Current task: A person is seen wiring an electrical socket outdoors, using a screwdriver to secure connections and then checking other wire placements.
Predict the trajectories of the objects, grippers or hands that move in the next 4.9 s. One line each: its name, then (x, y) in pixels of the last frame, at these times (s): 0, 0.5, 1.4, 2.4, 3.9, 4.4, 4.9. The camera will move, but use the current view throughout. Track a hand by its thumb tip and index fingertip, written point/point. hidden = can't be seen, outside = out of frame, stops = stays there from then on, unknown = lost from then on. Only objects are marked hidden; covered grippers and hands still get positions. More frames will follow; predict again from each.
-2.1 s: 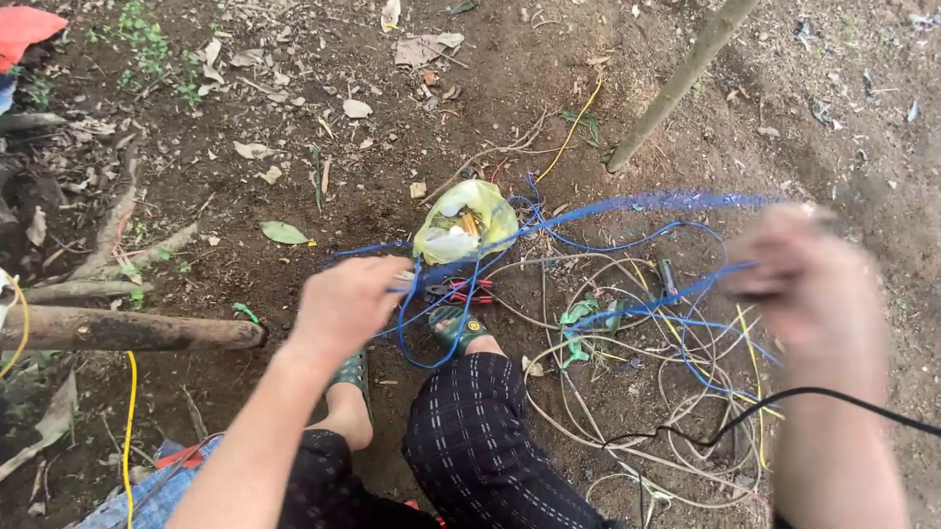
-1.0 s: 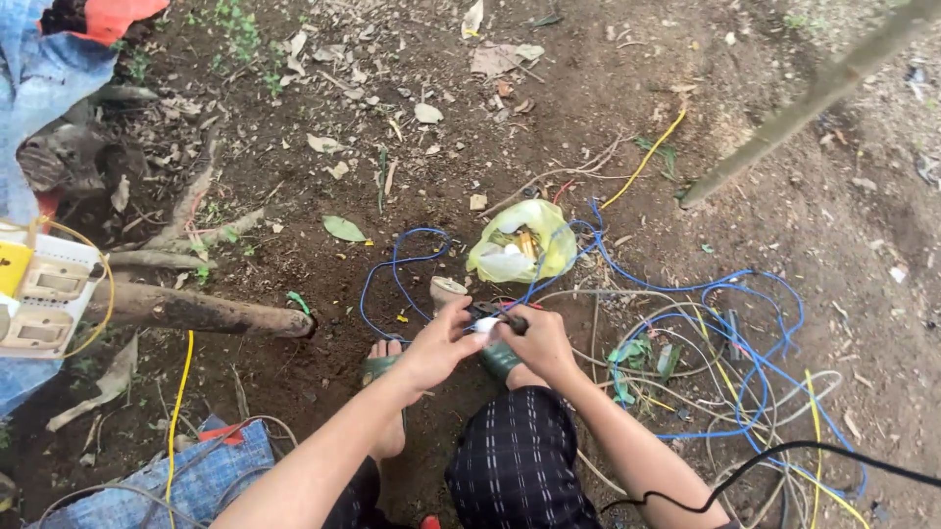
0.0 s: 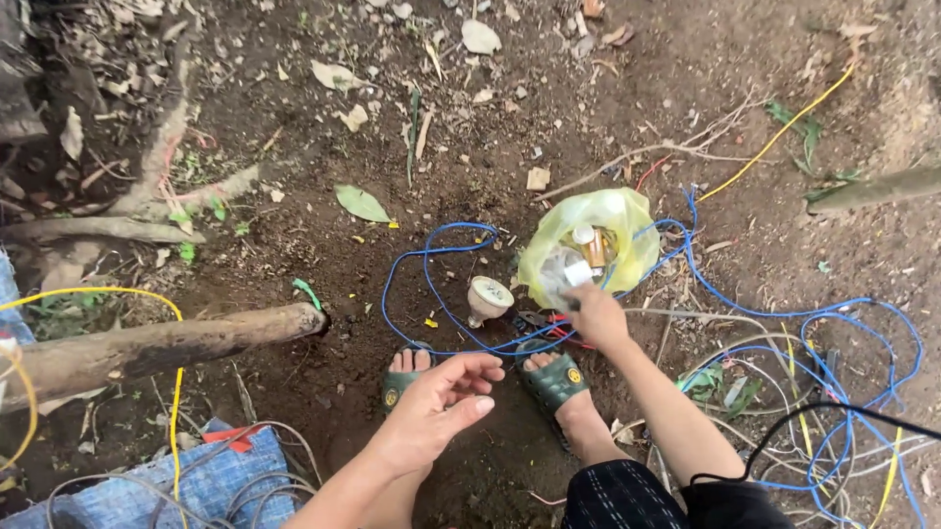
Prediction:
white lamp socket: (578, 273) (578, 264) (541, 522) (436, 523) (484, 504) (481, 495) outside
black-handled screwdriver: (572, 303) hidden hidden (705, 492) (751, 484) (755, 473) (778, 492)
left hand: (490, 400)/(500, 367) (466, 389)/(475, 353) outside/(572, 503) (370, 512)/(467, 489) (435, 482)/(520, 469) (431, 474)/(511, 459) outside/(530, 515)
right hand: (565, 310)/(558, 296) (567, 275)/(588, 251) (574, 527)/outside outside/(714, 480) (816, 516)/(836, 476) (838, 488)/(844, 457) (870, 509)/(875, 480)

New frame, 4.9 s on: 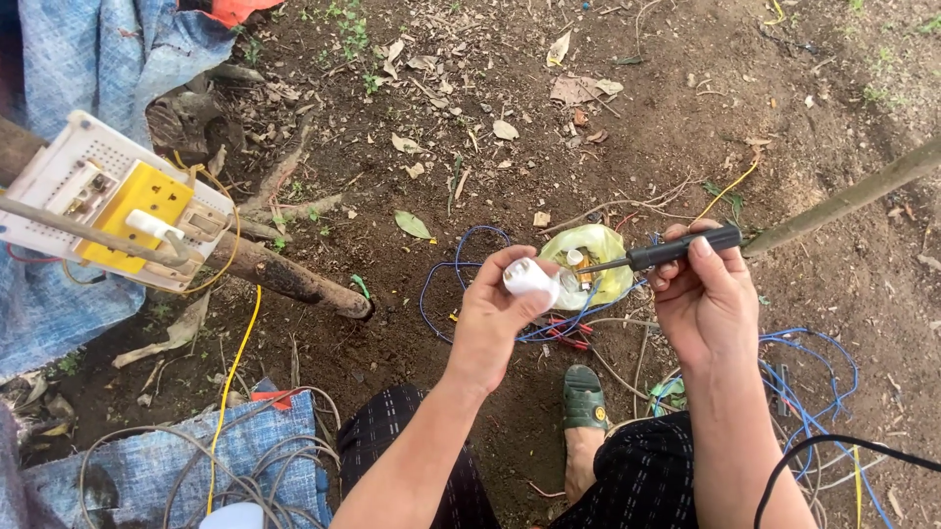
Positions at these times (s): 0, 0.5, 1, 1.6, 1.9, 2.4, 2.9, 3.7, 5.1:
white lamp socket: (529, 282) (542, 292) (548, 295) (546, 295) (548, 296) (565, 306) (563, 312) stops
black-handled screwdriver: (662, 253) (676, 275) (654, 296) (648, 293) (645, 299) (661, 299) (667, 291) (666, 281) (619, 300)
left hand: (550, 293)/(538, 256) (558, 305)/(559, 268) (558, 309)/(567, 268) (555, 310)/(559, 267) (563, 306)/(564, 274) (593, 324)/(587, 286) (594, 327)/(587, 289) (590, 327)/(581, 293) (586, 337)/(566, 278)
right hand: (698, 244)/(698, 230) (694, 276)/(711, 260) (661, 306)/(684, 283) (663, 301)/(673, 276) (658, 305)/(668, 276) (693, 311)/(705, 286) (728, 287)/(741, 262) (730, 267)/(740, 246) (577, 305)/(584, 299)

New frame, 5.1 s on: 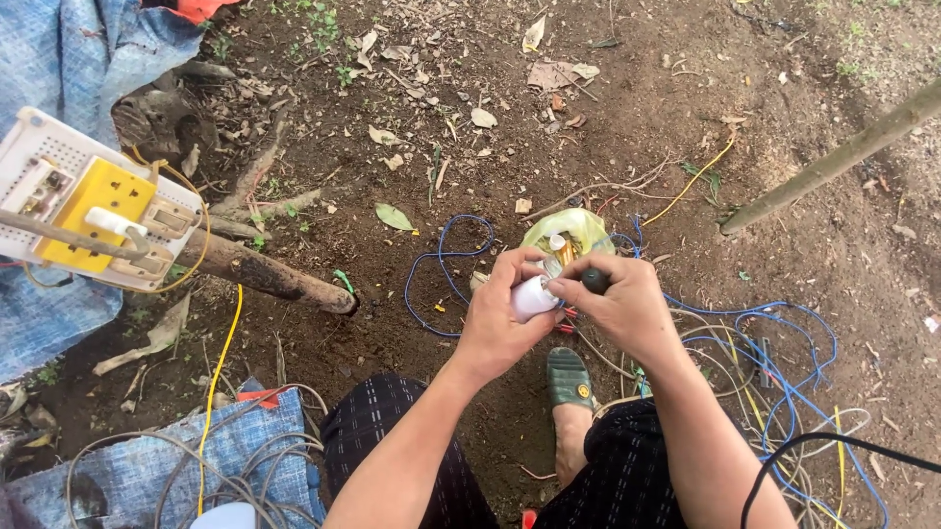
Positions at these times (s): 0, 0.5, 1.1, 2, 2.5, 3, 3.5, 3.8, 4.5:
white lamp socket: (534, 297) (535, 291) (521, 296) (518, 302) (522, 304) (520, 305) stops
black-handled screwdriver: (594, 279) (594, 277) (574, 262) (636, 289) (626, 288) (626, 288) (621, 273) (618, 266) (614, 257)
left hand: (562, 317)/(541, 260) (556, 312)/(536, 261) (546, 312)/(526, 270) (545, 323)/(531, 282) (551, 325)/(539, 283) (548, 327)/(536, 283) stops
right hand: (553, 286)/(560, 280) (563, 286)/(568, 279) (544, 275)/(547, 268) (698, 279)/(658, 270) (679, 281)/(648, 274) (685, 278)/(649, 273) (648, 249)/(640, 248) (638, 263)/(671, 231) (672, 246)/(663, 214)

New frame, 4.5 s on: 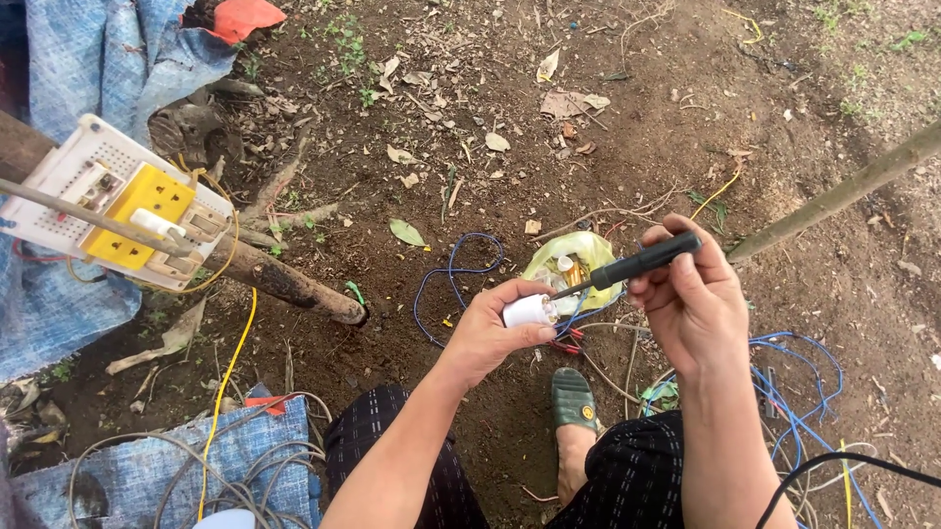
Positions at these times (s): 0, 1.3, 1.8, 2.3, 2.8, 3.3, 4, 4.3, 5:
black-handled screwdriver: (626, 267) (595, 300) (595, 301) (597, 303) (599, 302) (595, 303) (597, 305) (602, 304) (600, 313)
right hand: (682, 258)/(674, 228) (554, 303)/(557, 295) (555, 305)/(558, 302) (556, 309)/(554, 297) (557, 311)/(556, 289) (555, 307)/(554, 296) (557, 308)/(555, 298) (558, 308)/(556, 296) (563, 321)/(563, 317)

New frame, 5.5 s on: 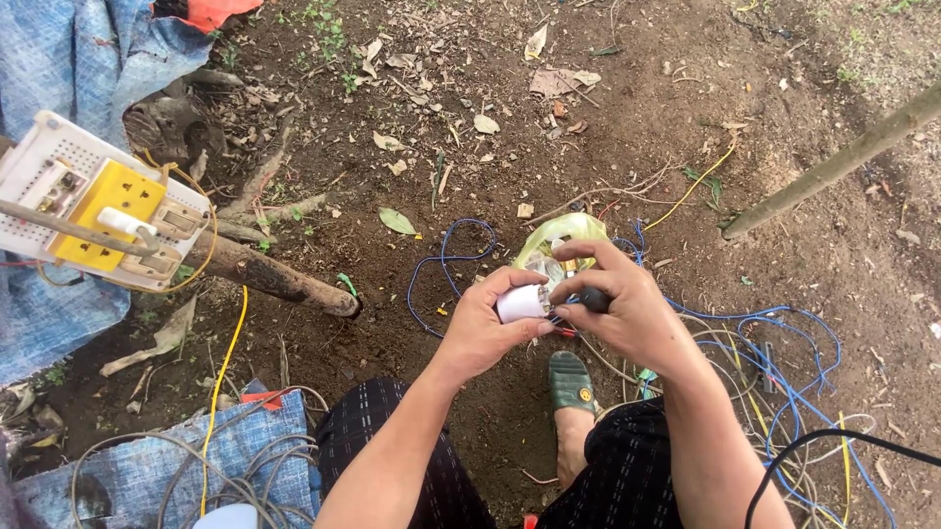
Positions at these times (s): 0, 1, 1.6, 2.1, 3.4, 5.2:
white lamp socket: (522, 303) (518, 300) (503, 299) (492, 300) (466, 290) (415, 287)
black-handled screwdriver: (593, 298) (590, 296) (605, 284) (607, 289) (666, 267) hidden
long blue wire: (706, 316) (706, 316) (706, 316) (706, 316) (706, 316) (624, 270)
left hand: (554, 331)/(544, 286) (551, 329)/(541, 285) (512, 315)/(527, 275) (477, 266)/(527, 282) (439, 275)/(487, 254) (433, 297)/(433, 297)
right hand: (556, 311)/(549, 301) (551, 309)/(549, 298) (555, 282)/(554, 271) (556, 283)/(557, 275) (618, 248)/(610, 237) (624, 279)/(638, 293)

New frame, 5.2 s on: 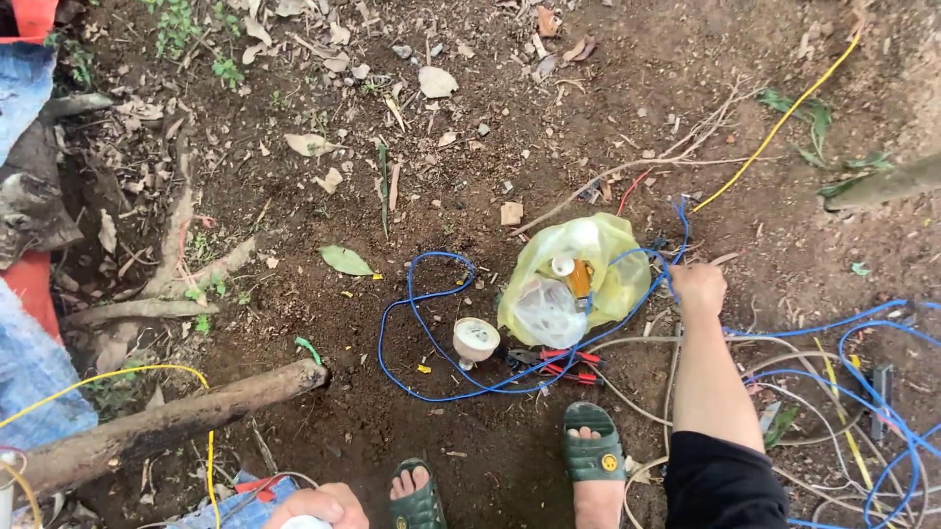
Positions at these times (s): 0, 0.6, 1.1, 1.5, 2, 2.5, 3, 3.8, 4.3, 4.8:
white lamp socket: (306, 523) outside outside outside outside outside outside outside stops
black-handled screwdriver: hidden (735, 257) outside outside outside outside outside outside outside outside
long blue wire: (665, 275) (660, 337) outside hidden outside outside hidden hidden hidden outside
left hand: outside/(344, 513) outside outside outside outside outside outside outside outside outside
right hand: (669, 266)/(690, 277) (684, 248)/(692, 250) outside outside outside outside outside outside outside outside

